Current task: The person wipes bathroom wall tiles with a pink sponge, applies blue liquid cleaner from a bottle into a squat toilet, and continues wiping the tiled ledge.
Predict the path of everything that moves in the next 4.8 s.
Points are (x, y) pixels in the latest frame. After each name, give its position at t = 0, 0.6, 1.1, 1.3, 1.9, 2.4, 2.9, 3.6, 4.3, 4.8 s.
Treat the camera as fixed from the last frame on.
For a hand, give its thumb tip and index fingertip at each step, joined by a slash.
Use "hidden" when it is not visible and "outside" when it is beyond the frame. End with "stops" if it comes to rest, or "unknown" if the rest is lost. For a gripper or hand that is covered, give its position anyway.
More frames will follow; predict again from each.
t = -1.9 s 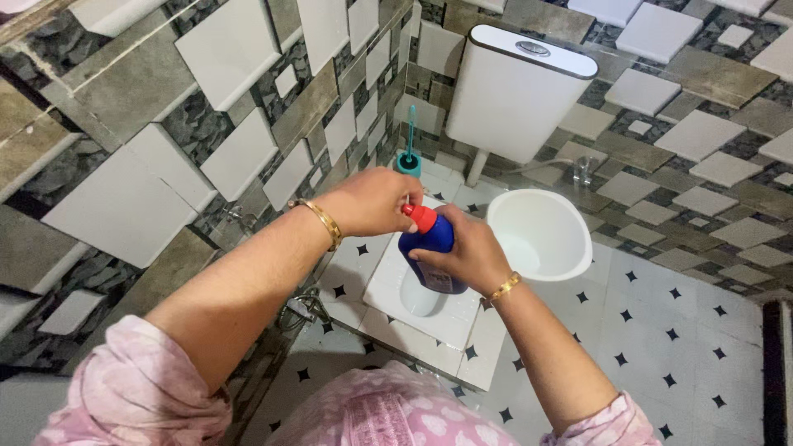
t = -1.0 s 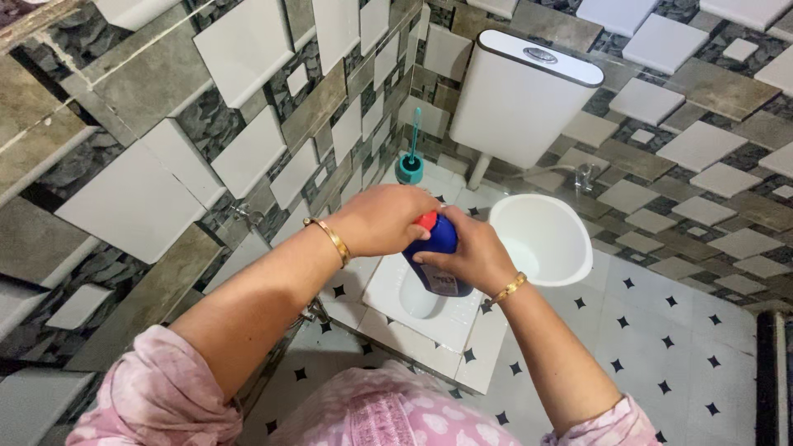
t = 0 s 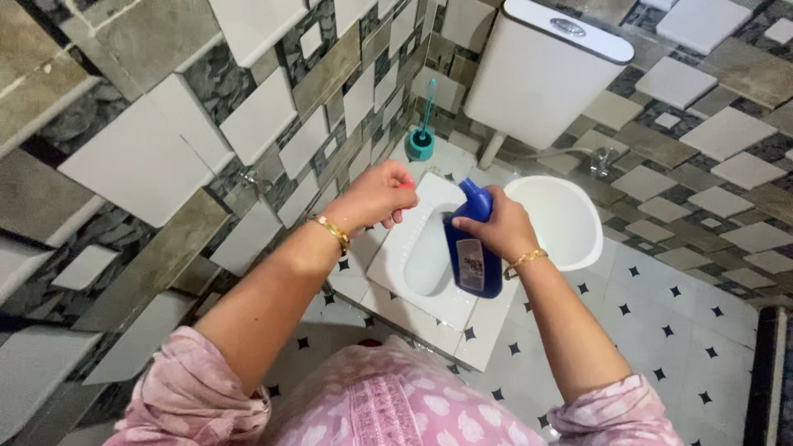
blue cleaner bottle: (473, 244) (465, 213) (471, 206) (468, 217) (485, 240) (477, 200) (469, 193) (461, 213) (452, 224) (451, 178)
red bottle cap: (408, 187) (418, 244) (422, 233) (418, 222) (406, 190) (389, 185) (381, 188) hidden hidden hidden
left hand: (413, 201)/(409, 190) (448, 245)/(438, 219) (452, 225)/(449, 210) (455, 224)/(443, 210) (439, 198)/(422, 189) (417, 191)/(403, 184) (412, 188)/(398, 182) (413, 189)/(398, 184) stops
right hand: (455, 223)/(483, 195) (459, 198)/(483, 165) (462, 217)/(467, 186) (458, 213)/(476, 192) (471, 232)/(488, 218) (465, 192)/(482, 180) (460, 188)/(474, 173) (449, 207)/(464, 198) (440, 221)/(454, 204) (442, 174)/(460, 156)

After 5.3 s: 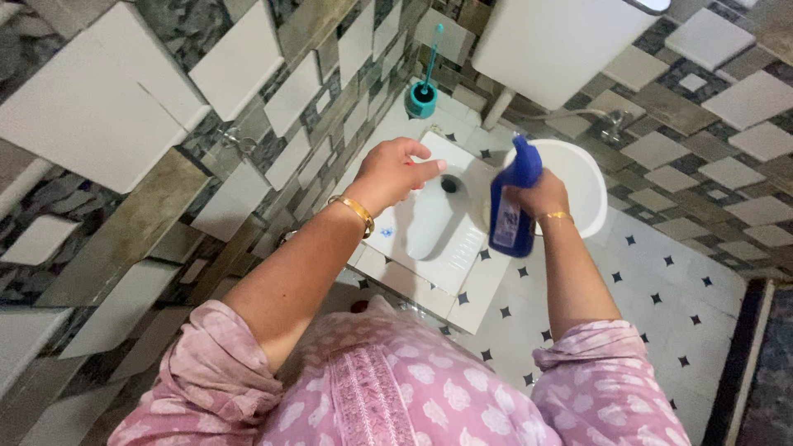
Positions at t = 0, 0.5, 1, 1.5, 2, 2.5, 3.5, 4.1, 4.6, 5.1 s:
blue cleaner bottle: (514, 201) (532, 233) (516, 241) (514, 244) (507, 239) (509, 241) (542, 258) (544, 264) (543, 265) (540, 250)
red bottle cap: (408, 161) (424, 168) (420, 169) (423, 170) (423, 176) (425, 178) (439, 179) (440, 181) (437, 182) (431, 179)
left hand: (443, 168)/(428, 159) (458, 177)/(440, 169) (457, 175)/(440, 167) (457, 179)/(440, 170) (456, 185)/(439, 174) (459, 187)/(440, 175) (474, 193)/(458, 184) (473, 193)/(457, 183) (470, 194)/(453, 183) (466, 191)/(449, 182)
right hand: (506, 191)/(528, 181) (524, 224)/(542, 214) (504, 234)/(518, 222) (502, 240)/(516, 226) (494, 234)/(509, 219) (497, 237)/(511, 221) (532, 248)/(550, 240) (537, 256)/(554, 248) (533, 255)/(551, 249) (531, 242)/(551, 233)

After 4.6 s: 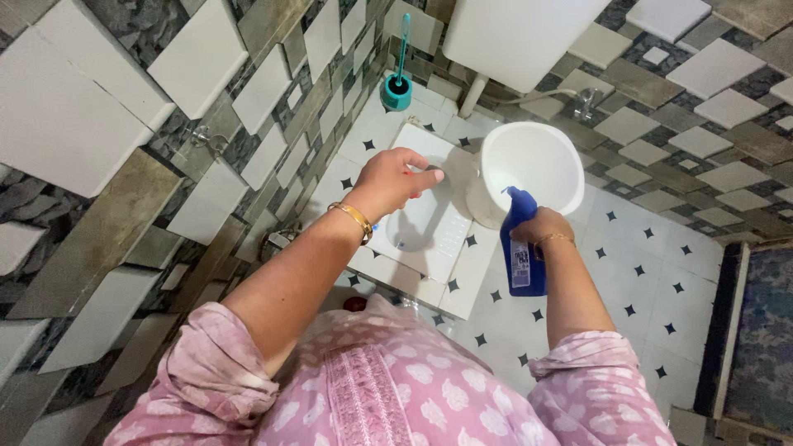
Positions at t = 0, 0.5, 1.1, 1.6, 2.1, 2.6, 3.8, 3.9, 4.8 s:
blue cleaner bottle: (523, 244) (518, 230) (435, 162) (244, 168) (127, 202) (19, 204) outside outside hidden
red bottle cap: (408, 170) (402, 167) (360, 151) (146, 98) outside outside hidden hidden hidden
left hand: (441, 179)/(424, 170) (436, 176)/(420, 168) (369, 112)/(359, 120) (71, 13)/(158, 75) outside outside unknown
right hand: (512, 236)/(529, 229) (509, 222)/(528, 213) (428, 164)/(443, 134) (234, 187)/(234, 122) (104, 218)/(104, 156) outside outside outside unknown

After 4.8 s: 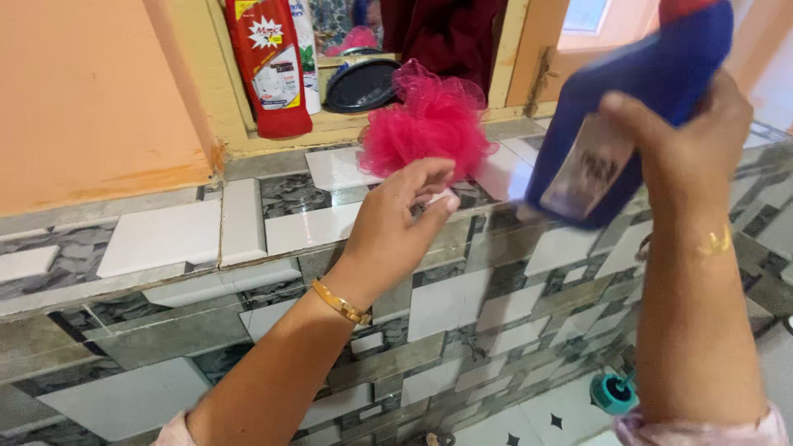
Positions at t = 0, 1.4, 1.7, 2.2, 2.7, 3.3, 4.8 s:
pink mesh sponge: (425, 128) (153, 212) outside outside outside (130, 272) outside
left hand: (454, 201)/(451, 166) (5, 263)/outside outside outside outside outside unknown
right hand: (611, 106)/(651, 74) (127, 228)/(159, 194) outside outside outside (94, 278)/(140, 247) outside

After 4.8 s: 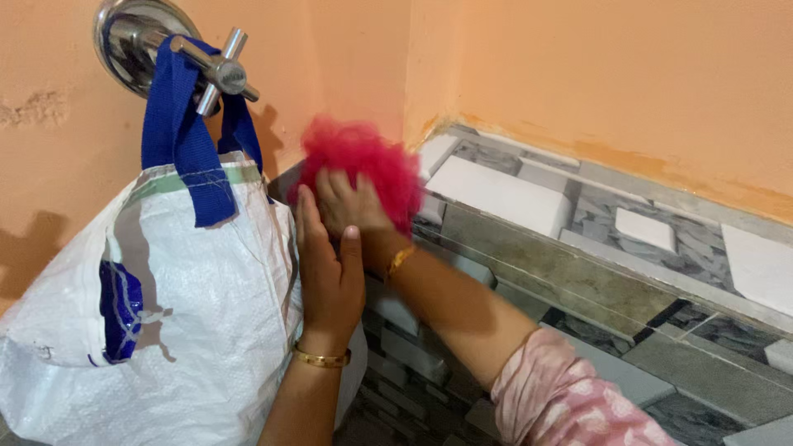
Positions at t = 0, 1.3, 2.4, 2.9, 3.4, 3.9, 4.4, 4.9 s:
pink mesh sponge: (357, 173) (550, 324) outside outside outside outside outside outside
left hand: (353, 231)/(307, 193) (526, 366)/(532, 322) outside outside outside outside outside outside
right hand: (334, 218)/(318, 184) (519, 363)/(514, 342) outside outside outside outside outside outside

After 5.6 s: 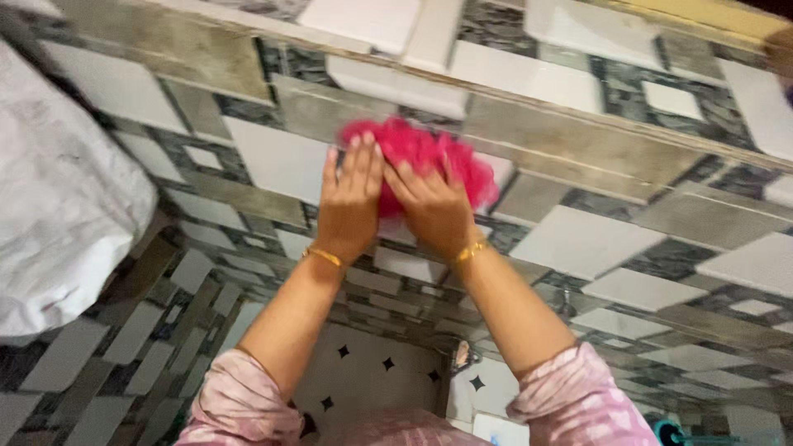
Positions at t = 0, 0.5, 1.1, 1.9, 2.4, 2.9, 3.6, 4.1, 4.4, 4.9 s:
pink mesh sponge: (418, 166) (363, 215) (305, 181) (194, 197) (61, 92) (174, 210) (263, 225) (425, 186) (445, 221) (491, 230)
left hand: (371, 186)/(374, 147) (333, 236)/(328, 203) (280, 205)/(267, 167) (167, 226)/(151, 196) (103, 244)/(41, 193) (99, 242)/(55, 196) (159, 233)/(154, 211) (377, 220)/(388, 185) (409, 258)/(414, 217) (447, 243)/(466, 220)
right hand: (405, 200)/(387, 166) (362, 239)/(344, 220) (305, 210)/(284, 186) (192, 224)/(170, 201) (54, 134)/(24, 100) (170, 222)/(155, 206) (263, 233)/(238, 217) (405, 214)/(404, 182) (432, 243)/(423, 211) (471, 250)/(474, 217)

